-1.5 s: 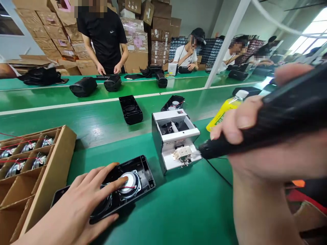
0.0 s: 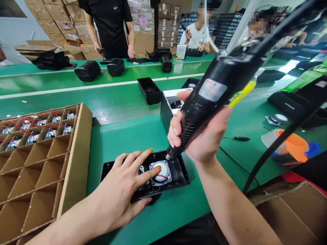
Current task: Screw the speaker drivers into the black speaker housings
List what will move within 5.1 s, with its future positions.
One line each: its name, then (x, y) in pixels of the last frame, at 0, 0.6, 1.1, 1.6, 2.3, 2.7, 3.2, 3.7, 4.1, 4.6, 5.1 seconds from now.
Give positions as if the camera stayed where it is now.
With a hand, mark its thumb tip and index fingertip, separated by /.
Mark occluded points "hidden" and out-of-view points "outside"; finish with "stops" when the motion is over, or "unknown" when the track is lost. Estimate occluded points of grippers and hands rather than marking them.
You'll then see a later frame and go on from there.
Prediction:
black electric screwdriver: (207, 101) (190, 111) (184, 114) (177, 119) (257, 73) (209, 90) (151, 112) (145, 118) (147, 115) (144, 121) (141, 123)
black speaker housing with two silver drivers: (145, 176) (145, 175) (145, 174) (145, 173) (147, 174) (150, 173) stops
left hand: (144, 192)/(161, 169) (142, 190)/(161, 168) (140, 189)/(162, 168) (139, 190)/(162, 168) (144, 192)/(159, 181) (144, 197)/(160, 174) (148, 199)/(162, 173) stops
right hand: (231, 101)/(179, 96) (210, 108)/(168, 102) (201, 116)/(162, 115) (192, 126)/(156, 123) (309, 63)/(217, 77) unknown

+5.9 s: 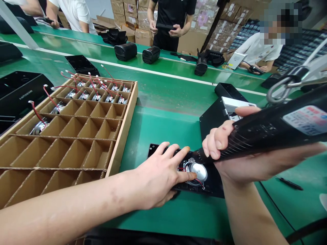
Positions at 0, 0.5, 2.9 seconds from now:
black electric screwdriver: (271, 129) (269, 130) (291, 138)
left hand: (176, 193)/(198, 175) (176, 194)/(198, 176) (191, 199)/(188, 164)

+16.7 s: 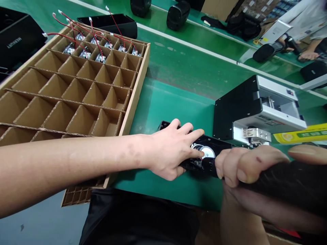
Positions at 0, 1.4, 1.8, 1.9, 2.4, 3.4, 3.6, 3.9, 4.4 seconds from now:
black speaker housing with two silver drivers: (195, 151) (189, 150) (189, 148) (189, 147) (187, 147) (188, 148) (189, 149) (190, 150) (192, 151)
left hand: (182, 168)/(204, 155) (167, 158)/(187, 144) unknown

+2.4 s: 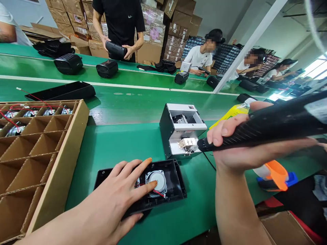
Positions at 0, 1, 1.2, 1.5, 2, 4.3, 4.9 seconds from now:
black electric screwdriver: (271, 125) (235, 171) (226, 182) (215, 179) (214, 178) hidden (263, 124)
empty black speaker housing with grilles: (64, 92) (64, 92) (64, 92) (64, 92) (64, 92) (108, 114) (93, 129)
left hand: (134, 206)/(158, 186) (139, 211)/(157, 187) (141, 211)/(158, 186) (141, 213)/(158, 186) (141, 213)/(158, 187) (123, 128)/(120, 123) (108, 148)/(114, 141)

